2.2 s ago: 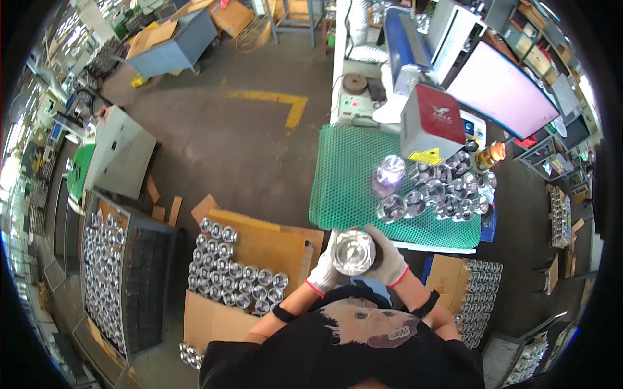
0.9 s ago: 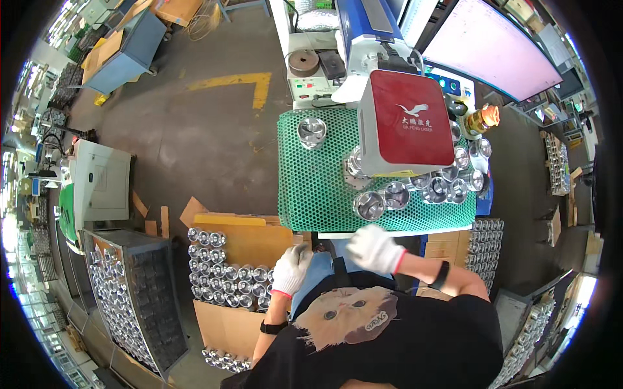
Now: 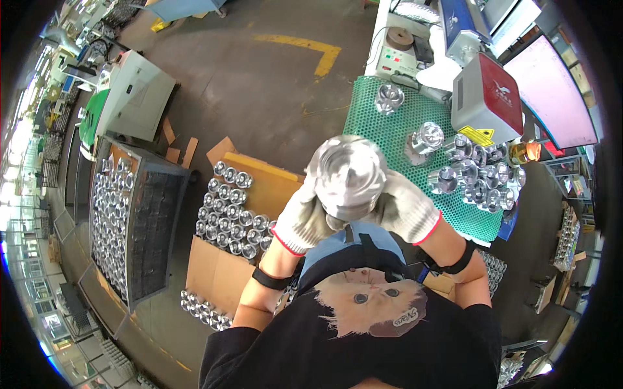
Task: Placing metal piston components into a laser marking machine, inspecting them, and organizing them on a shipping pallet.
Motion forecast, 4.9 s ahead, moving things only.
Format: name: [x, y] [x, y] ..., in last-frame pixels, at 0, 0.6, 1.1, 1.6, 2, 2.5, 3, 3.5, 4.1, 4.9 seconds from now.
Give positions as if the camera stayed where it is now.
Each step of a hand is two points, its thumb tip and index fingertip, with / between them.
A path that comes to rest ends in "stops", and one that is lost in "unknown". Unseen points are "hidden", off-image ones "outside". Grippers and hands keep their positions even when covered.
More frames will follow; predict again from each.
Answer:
silver metal piston: [427, 137] [427, 137] [371, 172] [312, 206] [292, 241] [311, 230] [400, 233] [395, 253] [368, 226] [381, 121]
silver metal piston: [349, 178] [408, 184] [451, 208] [422, 139] [420, 138] [425, 135] stops
left hand: [313, 170]/[334, 160] [384, 171]/[392, 184] [420, 135]/[415, 123] [318, 205]/[303, 197] [292, 236]/[283, 229] [316, 229]/[302, 213] [391, 218]/[398, 182] [399, 220]/[413, 210] [357, 190]/[378, 189] [332, 197]/[339, 199]
right hand: [368, 174]/[353, 177] [409, 202]/[407, 163] [469, 194]/[451, 192] [412, 146]/[423, 131] [411, 145]/[420, 127] [416, 143]/[429, 132] [410, 223]/[396, 207] [413, 232]/[404, 217] [392, 205]/[372, 197] [381, 180]/[381, 169]

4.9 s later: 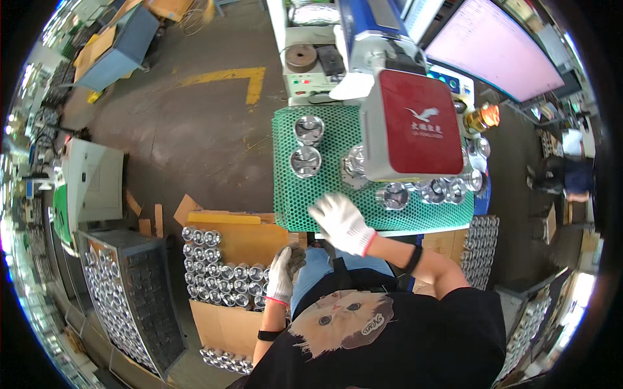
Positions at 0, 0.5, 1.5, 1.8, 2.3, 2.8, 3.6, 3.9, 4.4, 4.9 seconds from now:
silver metal piston: [357, 160] [357, 160] [357, 160] [354, 151] [259, 276] [265, 293] [318, 281] [323, 229] [310, 196] [310, 196]
silver metal piston: [393, 196] [378, 210] [385, 241] [391, 223] [354, 158] [355, 154] [364, 173] stops
left hand: [285, 249]/[294, 245] [293, 247]/[302, 242] [362, 200]/[346, 180] [364, 162]/[352, 143] [262, 270]/[253, 260] [265, 288]/[262, 280] [301, 261]/[325, 260] [288, 261]/[299, 253] [290, 257]/[299, 252] [311, 234]/[321, 231]
right hand: [325, 221]/[322, 210] [372, 219]/[375, 212] [389, 223]/[379, 228] [398, 207]/[393, 204] [347, 164]/[355, 143] [345, 155]/[350, 141] [328, 268]/[322, 257] [332, 225]/[330, 218] [331, 221]/[338, 216] [421, 199]/[426, 200]

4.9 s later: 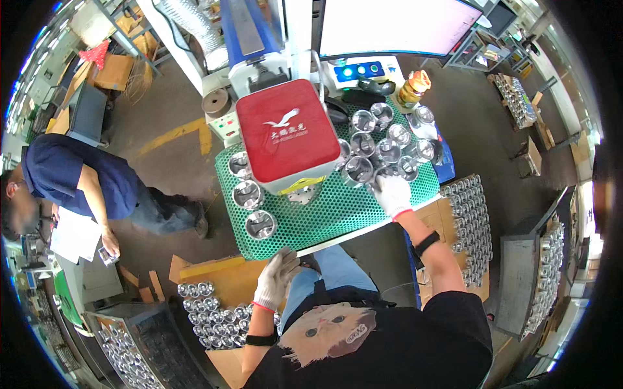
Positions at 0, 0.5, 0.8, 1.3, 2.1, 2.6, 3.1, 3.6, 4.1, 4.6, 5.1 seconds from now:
silver metal piston: [302, 193] [302, 193] [302, 193] [283, 243] [261, 301] [260, 323] [271, 303] [303, 285] [294, 219] [289, 223] [289, 223]
silver metal piston: [386, 177] [267, 268] [262, 259] [359, 244] [285, 177] [287, 174] [290, 181] stops
silver metal piston: [357, 170] [357, 170] [357, 170] [357, 170] [357, 170] [357, 170] [357, 170] [357, 170] [357, 170] [357, 171] [330, 255]
left hand: [275, 258]/[286, 252] [263, 282]/[277, 262] [245, 260]/[264, 252] [310, 204]/[290, 193] [266, 296]/[253, 288] [262, 316]/[256, 308] [268, 291]/[274, 283] [292, 277]/[306, 272] [270, 282]/[277, 274] [276, 262]/[285, 258] [277, 274]/[288, 267]
right hand: [374, 189]/[380, 187] [293, 252]/[289, 259] [290, 247]/[292, 255] [363, 224]/[353, 233] [283, 187]/[286, 165] [282, 173]/[286, 157] [332, 255]/[331, 242] [317, 275]/[313, 271] [307, 212]/[312, 208] [367, 184]/[360, 178] [333, 255]/[333, 246]

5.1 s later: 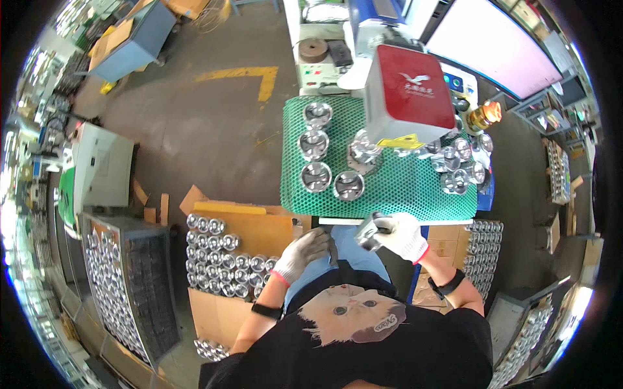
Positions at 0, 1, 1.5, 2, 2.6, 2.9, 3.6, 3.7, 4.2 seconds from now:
silver metal piston: [315, 177] [315, 177] [315, 177] [315, 177] [315, 177] [315, 177] [315, 177] [315, 177] [323, 194]
silver metal piston: [363, 147] [309, 190] [283, 211] [268, 283] [301, 259] [342, 248] [326, 207] [325, 207] [337, 220]
silver metal piston: [374, 231] [413, 216] [364, 142] [361, 147] [367, 146] stops
left hand: [311, 233]/[321, 231] [376, 149]/[370, 131] [287, 210]/[272, 196] [267, 276]/[261, 267] [293, 248]/[307, 244] [322, 234]/[344, 235] [310, 209]/[333, 213] [311, 209]/[334, 214] [290, 191]/[292, 192]
right hand: [375, 233]/[377, 226] [427, 200]/[414, 203] [357, 151]/[363, 134] [353, 148]/[358, 128] [356, 233]/[356, 219] [351, 246]/[345, 235] [338, 208]/[344, 186] [332, 204]/[333, 179] [341, 210]/[336, 202]

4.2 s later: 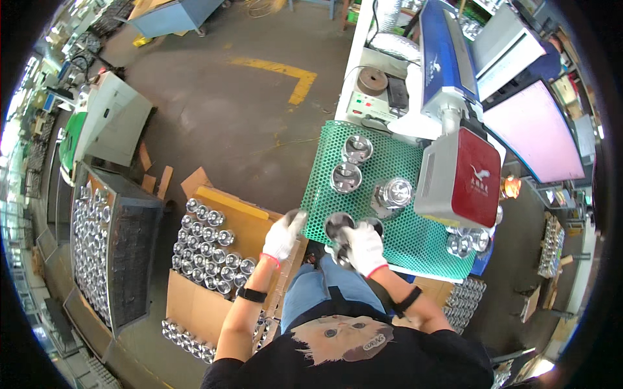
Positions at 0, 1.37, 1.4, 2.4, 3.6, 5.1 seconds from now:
silver metal piston: [357, 149] [263, 333] [264, 332] [279, 271] [243, 227] hidden
silver metal piston: [346, 177] [288, 339] [289, 338] hidden [258, 234] hidden
silver metal piston: [339, 227] [268, 268] [266, 265] [254, 239] [242, 246] hidden
silver metal piston: [370, 230] [280, 255] [276, 252] [242, 227] hidden hidden
silver metal piston: [344, 253] [294, 276] [291, 272] hidden [254, 253] hidden
left hand: [306, 215]/[306, 214] [282, 334]/[276, 329] [283, 332]/[278, 327] [295, 272]/[292, 268] [253, 229]/[253, 226] [312, 278]/[308, 263]
right hand: [350, 245]/[347, 235] [293, 267]/[284, 265] [287, 262]/[279, 260] [253, 230]/[243, 231] [293, 254]/[287, 251] [410, 265]/[409, 257]

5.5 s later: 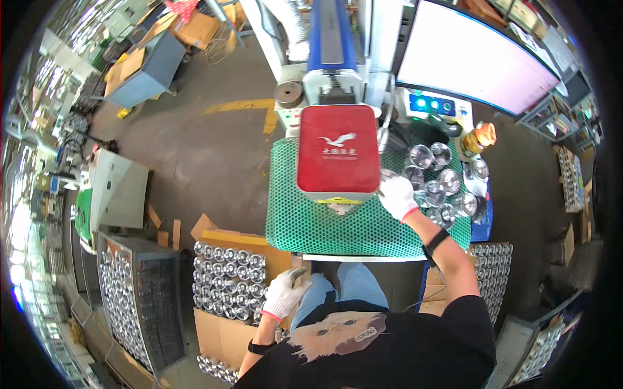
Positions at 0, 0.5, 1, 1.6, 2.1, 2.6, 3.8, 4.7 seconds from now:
silver metal piston: [339, 189] [339, 189] [339, 189] [326, 180] [271, 296] [267, 299] [290, 274] [297, 164]
silver metal piston: [386, 181] [300, 265] [321, 250] [379, 232] [335, 184] [337, 183] [330, 192] [330, 192]
left hand: [310, 283]/[304, 270] [276, 259]/[297, 245] [324, 276]/[319, 258] [338, 184]/[328, 174] [277, 291]/[266, 281] [278, 298]/[257, 285] [293, 301]/[264, 270] [306, 272]/[298, 248]
right hand: [381, 193]/[380, 190] [311, 254]/[305, 243] [342, 228]/[321, 240] [384, 222]/[384, 214] [333, 192]/[337, 170] [330, 185]/[334, 167] [291, 277]/[301, 272] [390, 197]/[396, 200]

